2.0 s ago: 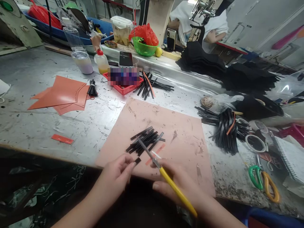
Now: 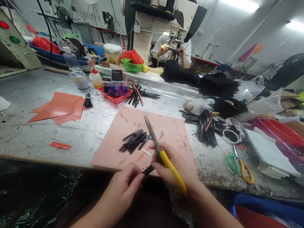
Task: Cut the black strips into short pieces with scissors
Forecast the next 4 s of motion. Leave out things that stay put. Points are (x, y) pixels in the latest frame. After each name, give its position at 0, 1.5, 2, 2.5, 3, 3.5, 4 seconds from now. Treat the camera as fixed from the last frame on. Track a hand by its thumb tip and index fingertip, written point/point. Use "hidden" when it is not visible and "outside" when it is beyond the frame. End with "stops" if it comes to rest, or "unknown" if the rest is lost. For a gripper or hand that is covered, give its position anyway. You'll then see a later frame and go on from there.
yellow-handled scissors: (164, 156) (163, 157) (166, 141) (179, 153) (167, 189) (160, 186) (156, 179)
long black strip: (148, 170) (146, 166) (145, 158) (146, 154) (146, 154) (146, 154) (133, 154)
left hand: (142, 173)/(140, 183) (143, 168)/(141, 176) (131, 170)/(133, 175) (138, 163)/(134, 171) (138, 165)/(134, 173) (138, 165)/(135, 173) (131, 156)/(129, 164)
right hand: (156, 164)/(149, 149) (153, 166)/(148, 149) (160, 149)/(154, 137) (171, 153)/(168, 145) (161, 194)/(159, 195) (154, 192)/(152, 191) (148, 183)/(147, 183)

